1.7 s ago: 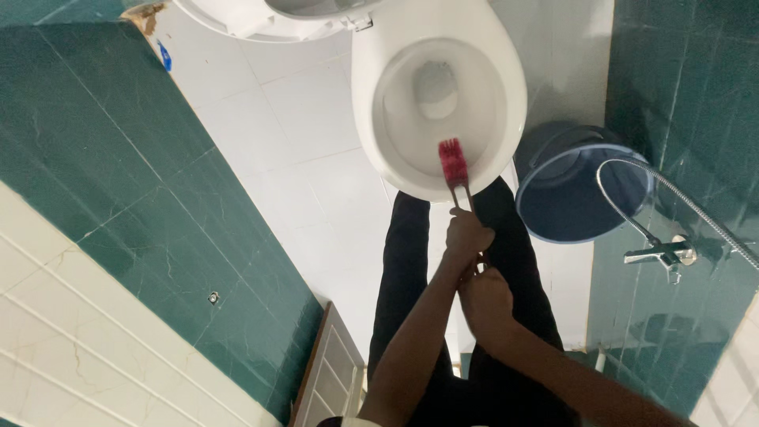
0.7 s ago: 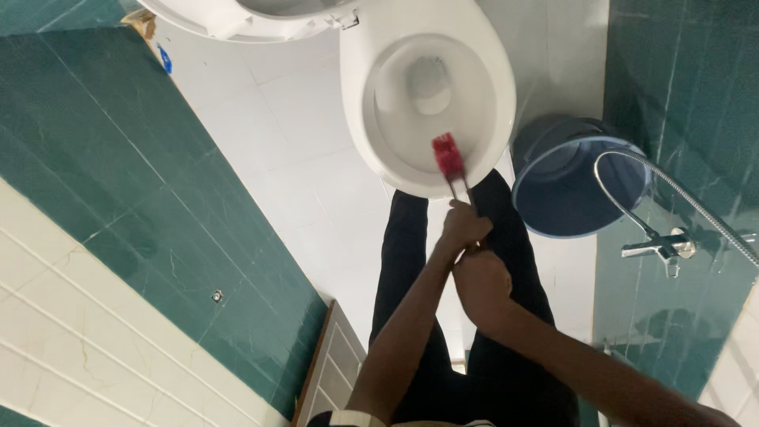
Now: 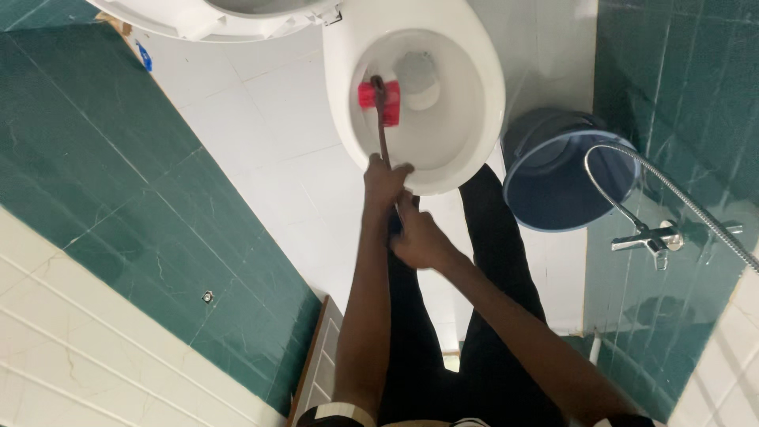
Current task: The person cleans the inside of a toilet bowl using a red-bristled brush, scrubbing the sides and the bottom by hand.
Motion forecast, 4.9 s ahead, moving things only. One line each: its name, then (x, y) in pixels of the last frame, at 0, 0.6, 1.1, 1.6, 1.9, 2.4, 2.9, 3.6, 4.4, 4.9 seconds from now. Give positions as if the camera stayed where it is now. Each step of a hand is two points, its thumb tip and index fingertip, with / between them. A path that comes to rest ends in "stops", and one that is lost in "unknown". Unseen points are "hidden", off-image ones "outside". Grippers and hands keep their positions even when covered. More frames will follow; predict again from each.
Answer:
red-bristled toilet brush: (384, 148) (486, 139) (428, 221) (437, 226) (462, 127) (374, 157) (433, 151) (424, 106) (420, 102) (431, 148)
left hand: (409, 166)/(392, 160) (513, 161)/(484, 166) (439, 246)/(414, 221) (448, 243)/(426, 230) (475, 151)/(485, 141) (396, 177)/(388, 172) (449, 168)/(437, 178) (436, 128)/(438, 139) (428, 124)/(430, 135) (438, 167)/(441, 183)
right hand: (397, 236)/(399, 187) (506, 240)/(515, 194) (418, 277)/(422, 268) (421, 289)/(429, 269) (458, 204)/(467, 180) (392, 244)/(400, 206) (435, 223)/(445, 193) (433, 161)/(442, 131) (422, 162)/(426, 154) (430, 214)/(441, 177)

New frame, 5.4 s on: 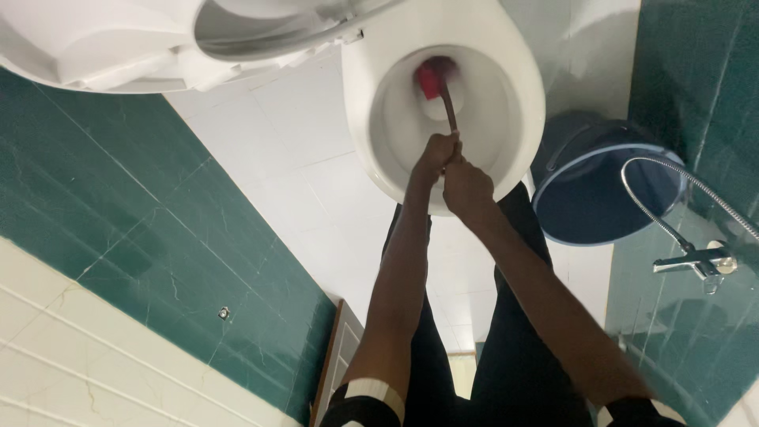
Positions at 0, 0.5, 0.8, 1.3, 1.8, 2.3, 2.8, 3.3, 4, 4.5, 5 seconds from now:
red-bristled toilet brush: (451, 115) (448, 123) (443, 136) (447, 172) (439, 126) (450, 176) (400, 189) (470, 248) (461, 249) (398, 160) (496, 194)
left hand: (457, 133)/(461, 152) (455, 141)/(459, 158) (453, 155)/(456, 171) (463, 188)/(457, 188) (450, 136)/(453, 139) (469, 193)/(465, 190) (427, 233)/(392, 202) (485, 271)/(464, 256) (475, 265)/(457, 259) (413, 172)/(416, 174) (525, 223)/(512, 220)
right hand: (453, 185)/(458, 162) (449, 195)/(452, 180) (447, 210)/(452, 186) (454, 242)/(459, 216) (445, 198)/(454, 166) (460, 236)/(469, 205) (421, 283)/(421, 260) (467, 322)/(469, 301) (450, 323)/(447, 314) (413, 255)/(420, 209) (517, 305)/(518, 255)

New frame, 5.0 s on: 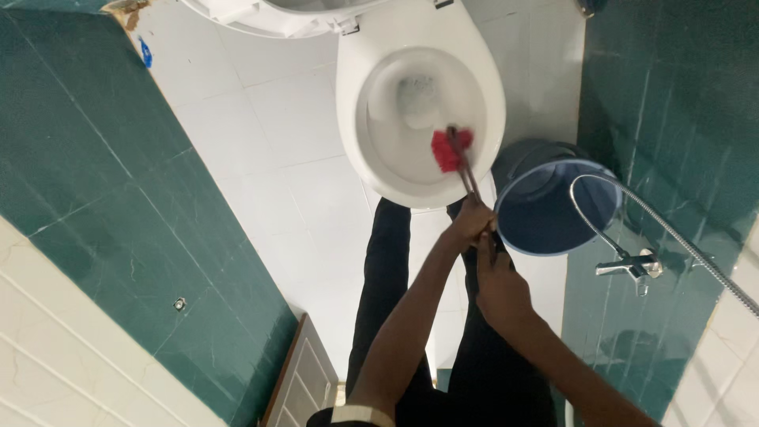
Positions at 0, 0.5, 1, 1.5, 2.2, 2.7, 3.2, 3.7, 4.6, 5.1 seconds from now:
red-bristled toilet brush: (470, 186) (392, 162) (471, 157) (417, 125) (405, 131) (452, 215) (413, 121) (457, 207) (461, 178) (368, 191)
left hand: (494, 218)/(482, 218) (410, 183)/(405, 183) (489, 193)/(486, 188) (433, 136)/(436, 119) (420, 138)/(421, 138) (471, 238)/(461, 240) (425, 137)/(436, 129) (479, 233)/(462, 231) (475, 203)/(465, 205) (372, 219)/(357, 204)
right hand: (485, 281)/(487, 232) (411, 248)/(412, 207) (483, 248)/(496, 200) (424, 188)/(426, 160) (407, 202)/(406, 188) (466, 297)/(476, 258) (418, 196)/(425, 169) (467, 282)/(468, 250) (448, 246)/(453, 220) (341, 250)/(338, 259)

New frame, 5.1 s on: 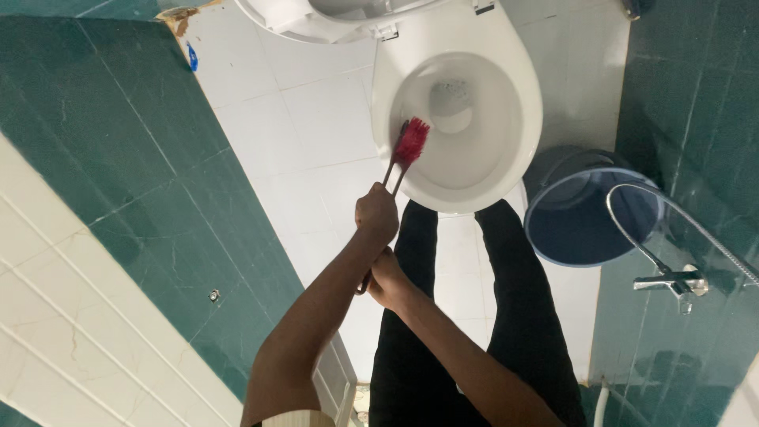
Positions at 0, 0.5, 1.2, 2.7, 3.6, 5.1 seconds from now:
red-bristled toilet brush: (390, 190) (483, 203) (448, 209) (501, 133) (397, 174) (508, 189)
left hand: (393, 218)/(379, 203) (493, 233)/(493, 224) (468, 243)/(431, 215) (520, 171)/(517, 172) (405, 214)/(390, 192) (530, 217)/(502, 203)
right hand: (362, 248)/(359, 257) (460, 268)/(461, 264) (459, 287)/(461, 271) (509, 246)/(530, 187) (395, 244)/(392, 261) (522, 280)/(532, 241)

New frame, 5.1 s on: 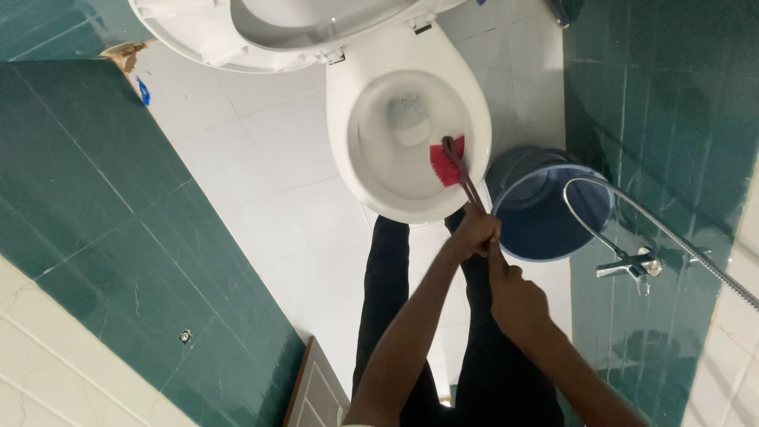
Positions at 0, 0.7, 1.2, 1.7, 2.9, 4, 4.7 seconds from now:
red-bristled toilet brush: (472, 198) (409, 219) (445, 140) (388, 197) (415, 140) (411, 135) (406, 131)
left hand: (496, 223)/(471, 211) (428, 240)/(400, 225) (466, 165)/(468, 142) (411, 226)/(393, 212) (420, 157)/(428, 166) (419, 152)/(420, 166) (407, 144)/(420, 146)
right hand: (492, 285)/(498, 247) (428, 296)/(428, 261) (455, 225)/(459, 202) (409, 282)/(408, 240) (419, 184)/(430, 155) (414, 185)/(426, 159) (407, 167)/(411, 150)

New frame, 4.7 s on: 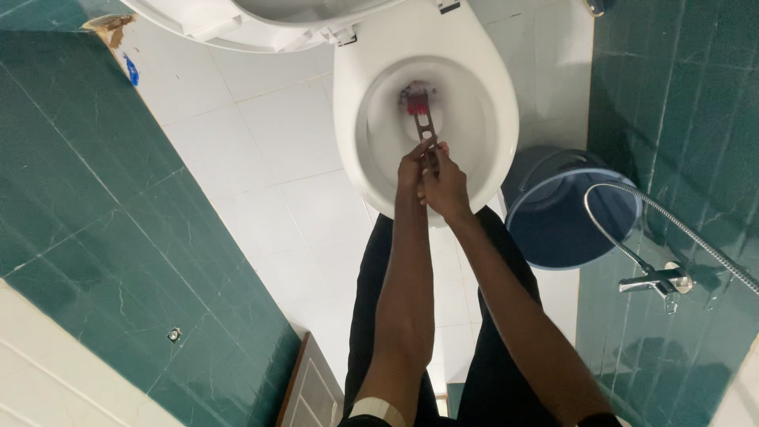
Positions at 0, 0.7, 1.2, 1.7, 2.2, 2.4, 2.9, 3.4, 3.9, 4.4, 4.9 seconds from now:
red-bristled toilet brush: (425, 126) (419, 127) (423, 133) (443, 173) (433, 124) (436, 136) (428, 181) (441, 160) (415, 148) (439, 171) (430, 130)
left hand: (424, 140)/(439, 142) (416, 149)/(430, 144) (441, 162)/(424, 160) (459, 207)/(456, 209) (443, 140)/(426, 140) (452, 159)/(446, 161) (443, 209)/(431, 204) (448, 191)/(437, 188) (434, 179)/(429, 176) (459, 205)/(447, 199) (437, 157)/(428, 159)
right hand: (427, 167)/(431, 148) (419, 174)/(428, 149) (437, 205)/(439, 187) (441, 234)/(456, 210) (438, 179)/(448, 146) (445, 199)/(453, 171) (429, 241)/(433, 238) (435, 218)/(439, 212) (416, 205)/(415, 211) (444, 227)/(444, 222) (428, 185)/(427, 184)

